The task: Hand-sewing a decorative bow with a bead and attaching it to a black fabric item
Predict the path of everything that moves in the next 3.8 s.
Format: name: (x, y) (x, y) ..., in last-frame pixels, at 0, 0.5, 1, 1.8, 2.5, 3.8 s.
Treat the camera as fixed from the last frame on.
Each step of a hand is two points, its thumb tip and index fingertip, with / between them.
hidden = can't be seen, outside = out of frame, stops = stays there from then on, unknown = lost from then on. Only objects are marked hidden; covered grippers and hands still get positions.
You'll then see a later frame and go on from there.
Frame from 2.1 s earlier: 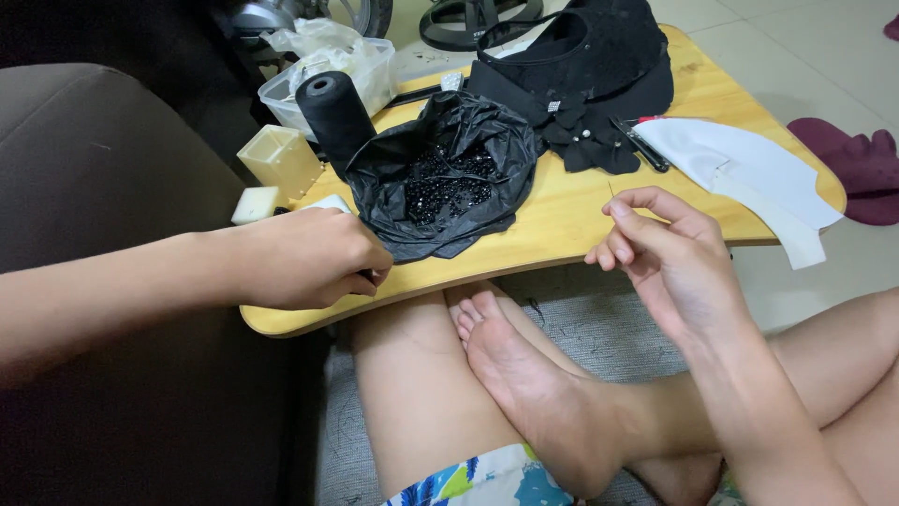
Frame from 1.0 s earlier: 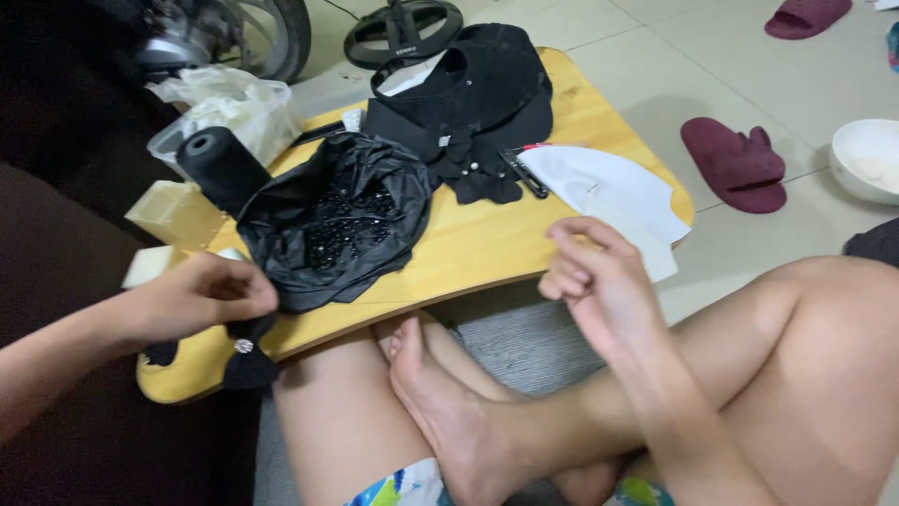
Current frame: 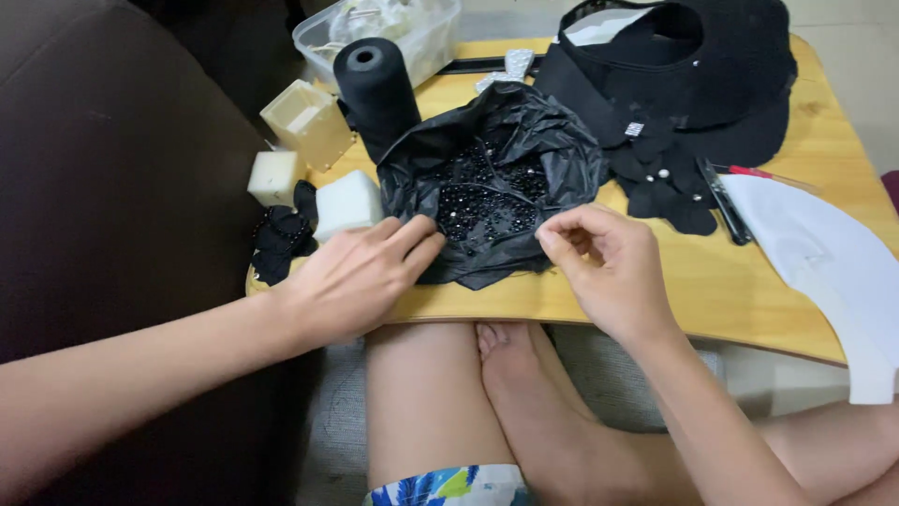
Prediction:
sewing needle: (531, 233) (493, 235) (489, 243) stops
left hand: (389, 260)/(428, 239) (404, 281)/(437, 267) (411, 287)/(431, 271) (412, 288)/(434, 270) (417, 292)/(436, 271) (415, 299)/(438, 272)
right hand: (541, 241)/(539, 235) (515, 248)/(503, 241) (511, 254)/(499, 248) (511, 253)/(502, 248) (513, 252)/(505, 248) (505, 249)/(499, 246)

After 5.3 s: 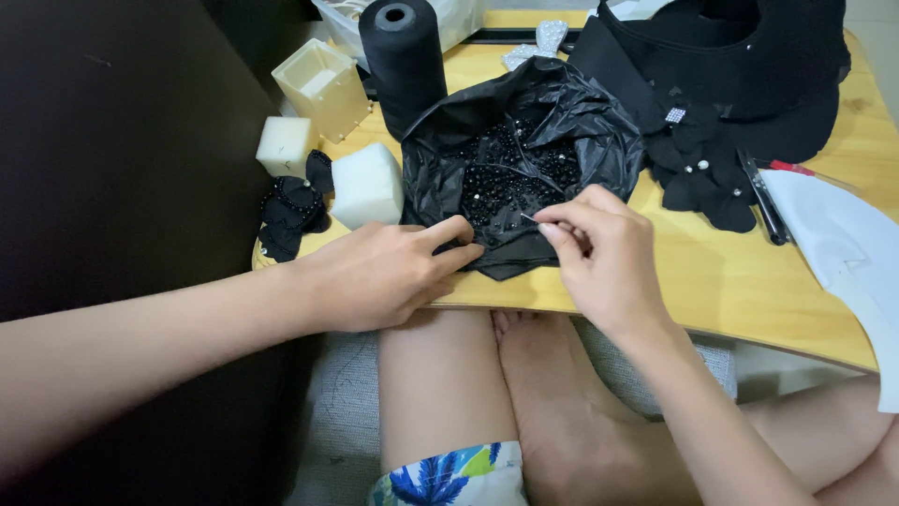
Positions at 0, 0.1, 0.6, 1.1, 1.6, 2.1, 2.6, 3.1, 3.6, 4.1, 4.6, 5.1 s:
sewing needle: (530, 218) (537, 221) (537, 229) (535, 232) (526, 231) (539, 230) (539, 231) (540, 226) (540, 226) (541, 224) (549, 216) (550, 212)
right hand: (545, 227)/(535, 223) (553, 230)/(547, 228) (556, 239)/(548, 237) (554, 240)/(547, 238) (547, 240)/(530, 236) (556, 238)/(549, 238) (558, 240)/(547, 239) (560, 237)/(551, 233) (557, 238)/(534, 223) (555, 237)/(545, 229) (568, 225)/(560, 221) (568, 220)/(560, 216)

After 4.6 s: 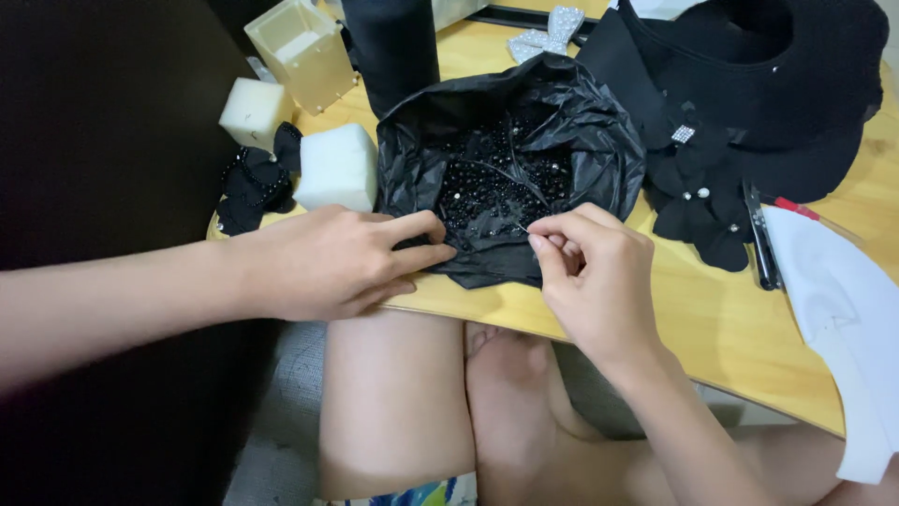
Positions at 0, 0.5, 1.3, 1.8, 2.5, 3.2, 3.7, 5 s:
sewing needle: (523, 229) (524, 226) (527, 223) (525, 226) (522, 225) (511, 219) (510, 268) (478, 303)
left hand: (391, 282)/(442, 244) (388, 291)/(439, 250) (389, 286)/(433, 248) (388, 284)/(434, 245) (386, 286)/(435, 246) (416, 264)/(439, 225) (499, 300)/(520, 250) (456, 317)/(466, 321)
right hand: (541, 242)/(533, 237) (542, 237)/(534, 231) (544, 234)/(535, 228) (544, 238)/(535, 231) (542, 240)/(532, 234) (527, 237)/(523, 221) (515, 283)/(500, 250) (482, 310)/(490, 301)

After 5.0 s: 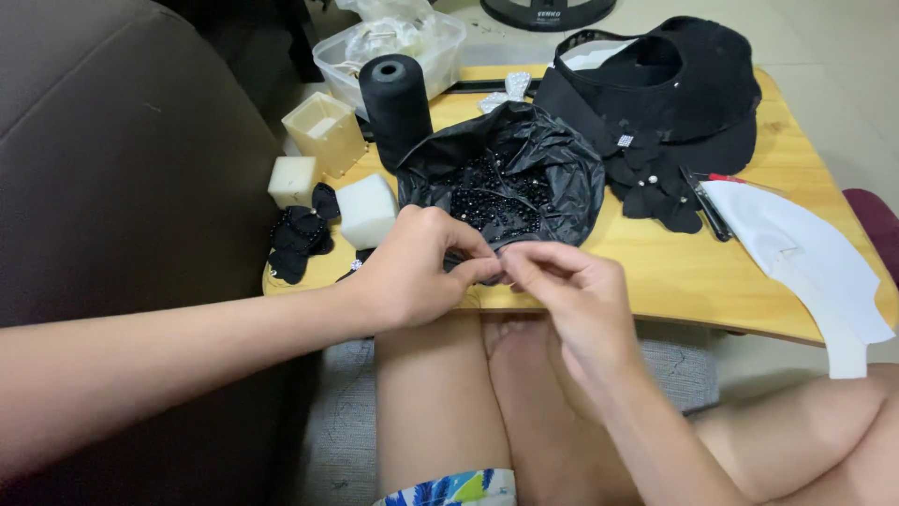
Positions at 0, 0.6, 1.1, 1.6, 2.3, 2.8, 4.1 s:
black fabric bow with rhinestone: (355, 264) (355, 264) (457, 329) (460, 308) (433, 307) (435, 319) (513, 203)
sewing needle: (499, 257) (491, 255) (659, 170) hidden hidden hidden (491, 232)
left hand: (486, 267)/(493, 272) (478, 265)/(480, 275) (468, 268)/(474, 273) (468, 256)/(476, 279) (464, 266)/(471, 283) (466, 273)/(469, 289) (481, 235)/(486, 228)
right hand: (503, 260)/(506, 256) (500, 243)/(495, 235) (666, 176)/(670, 175) (746, 167)/(739, 160) (574, 190)/(566, 172) (486, 259)/(478, 276) (503, 240)/(492, 231)

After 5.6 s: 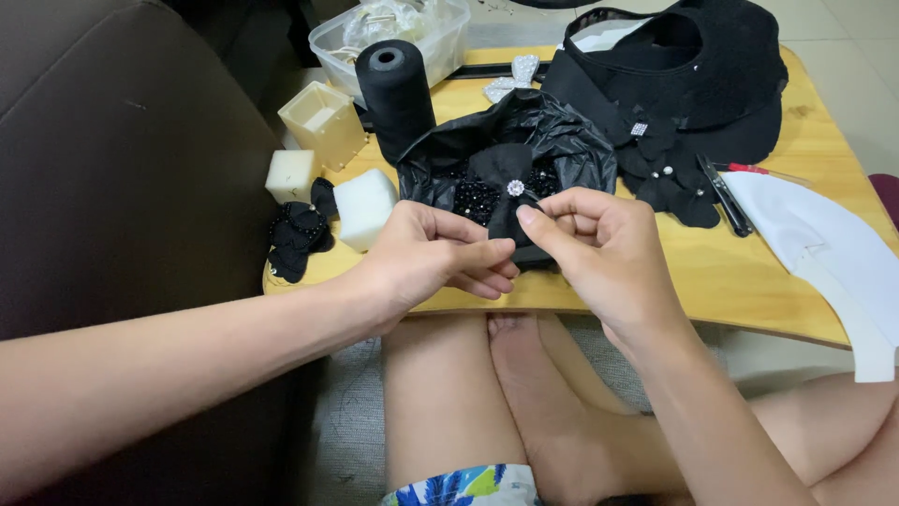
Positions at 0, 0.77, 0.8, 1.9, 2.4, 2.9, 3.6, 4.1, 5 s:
black fabric bow with rhinestone: (514, 190) (497, 194) (496, 194) (467, 177) (469, 180) (472, 184) (486, 202) (471, 207) (482, 173)
sewing needle: (525, 205) hidden hidden hidden (647, 156) (566, 198) (503, 213) (502, 216) (502, 227)
left hand: (506, 251)/(503, 263) (479, 245)/(482, 249) (477, 246)/(480, 250) (457, 225)/(454, 236) (465, 226)/(464, 245) (466, 232)/(465, 246) (486, 233)/(489, 252) (483, 227)/(486, 246) (476, 224)/(479, 234)
right hand: (527, 216)/(526, 220) (555, 234)/(555, 222) (561, 235)/(561, 223) (853, 138)/(842, 135) (634, 186)/(630, 180) (580, 216)/(567, 199) (517, 240)/(500, 220) (514, 233)/(495, 213) (515, 249)/(501, 246)

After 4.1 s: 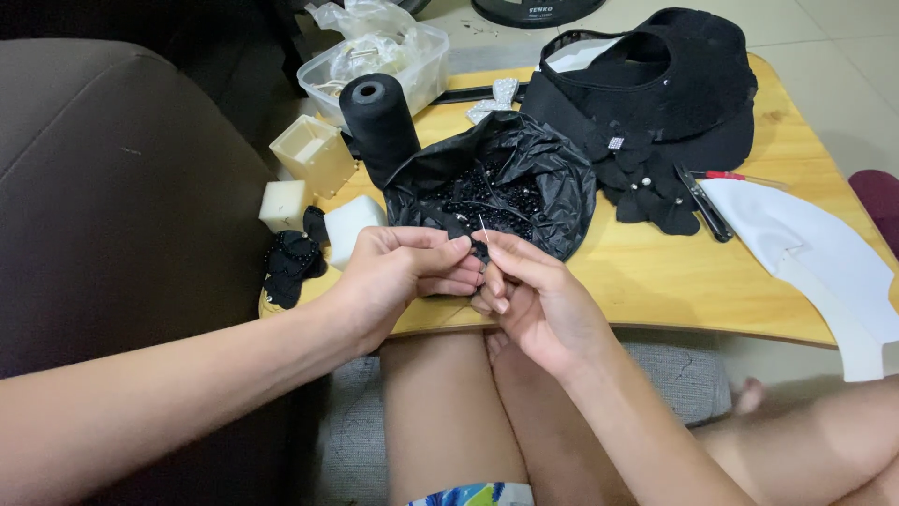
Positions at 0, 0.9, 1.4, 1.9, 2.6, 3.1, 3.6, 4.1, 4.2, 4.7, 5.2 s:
black fabric bow with rhinestone: (452, 222) (461, 189) (475, 190) (477, 193) (476, 195) (478, 196) (472, 199) (478, 207) (482, 211) (490, 197) (532, 207)
sewing needle: (483, 229) (481, 239) (482, 248) (481, 250) (480, 251) (480, 253) (475, 256) hidden hidden hidden hidden
left hand: (464, 240)/(469, 258) (458, 238)/(462, 247) (467, 243)/(471, 242) (464, 248)/(470, 241) (462, 249)/(471, 243) (465, 252)/(471, 245) (459, 257)/(466, 252) (465, 263)/(472, 260) (468, 267)/(473, 269) (478, 254)/(483, 250) (510, 268)/(518, 258)
right hand: (494, 245)/(477, 226) (494, 259)/(481, 257) (500, 271)/(484, 267) (504, 276)/(483, 272) (500, 279)/(482, 273) (499, 277)/(476, 270) (483, 270)/(463, 274) (474, 270)/(470, 280) (475, 268)/(477, 280) (484, 247)/(500, 265) (530, 239)/(522, 238)

